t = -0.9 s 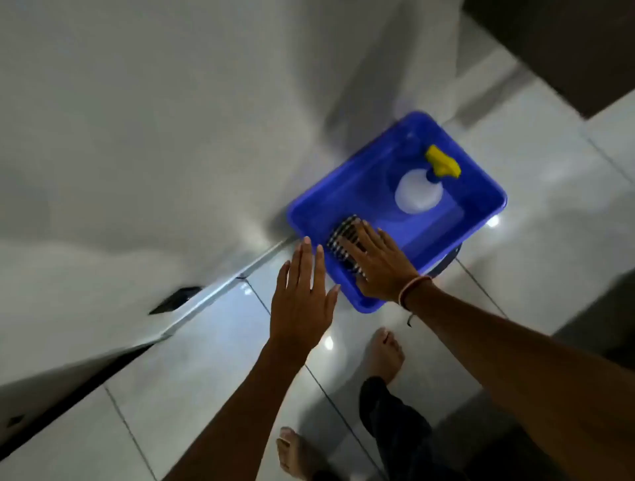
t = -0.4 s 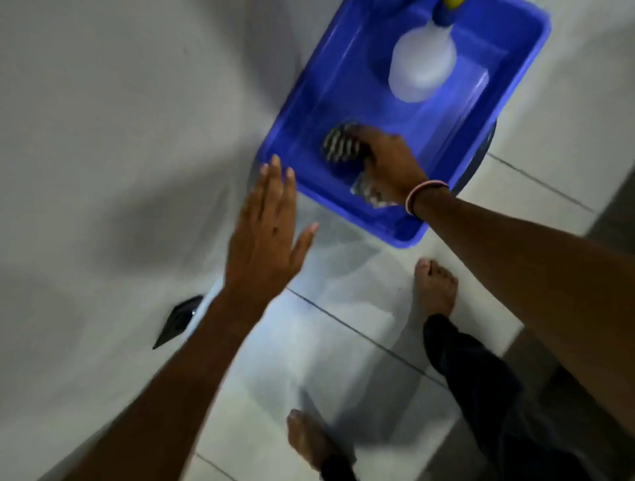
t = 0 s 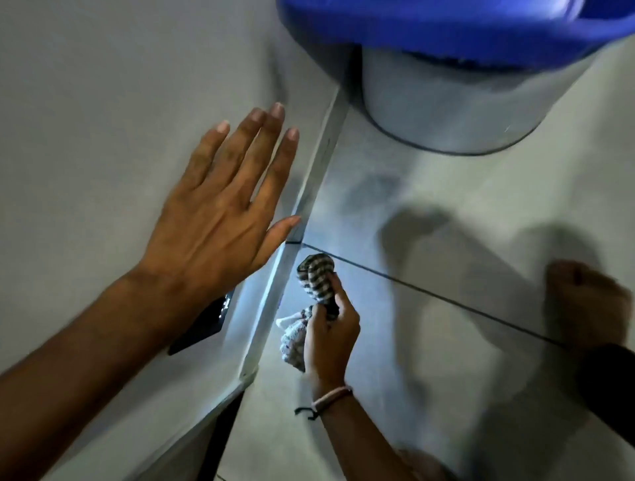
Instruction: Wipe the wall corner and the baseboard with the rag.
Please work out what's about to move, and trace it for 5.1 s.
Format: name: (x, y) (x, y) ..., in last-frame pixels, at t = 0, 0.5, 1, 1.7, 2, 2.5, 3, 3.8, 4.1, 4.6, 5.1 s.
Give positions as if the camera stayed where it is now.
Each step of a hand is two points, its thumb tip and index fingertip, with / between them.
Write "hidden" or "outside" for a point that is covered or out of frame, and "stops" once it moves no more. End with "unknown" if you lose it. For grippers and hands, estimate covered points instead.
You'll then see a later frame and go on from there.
black and white checkered rag: (310, 303) (287, 264) (302, 209) (293, 256) (325, 153) (260, 337) (289, 262) (273, 300) (247, 373) (244, 383) (296, 251)
left hand: (296, 203)/(283, 119) (267, 183)/(280, 105) (274, 181)/(288, 111) (270, 171)/(285, 117) (264, 180)/(275, 119) (229, 275)/(197, 239) (215, 282)/(189, 258) (215, 323)/(170, 306) (212, 325)/(168, 308) (221, 319)/(171, 299) (262, 265)/(217, 216)
right hand: (325, 309)/(333, 270) (278, 270)/(298, 237) (288, 211)/(314, 182) (282, 257)/(298, 225) (329, 131)/(330, 122) (262, 330)/(269, 300) (287, 252)/(294, 227) (267, 303)/(284, 272) (240, 381)/(249, 347) (238, 389)/(242, 358) (298, 241)/(294, 232)

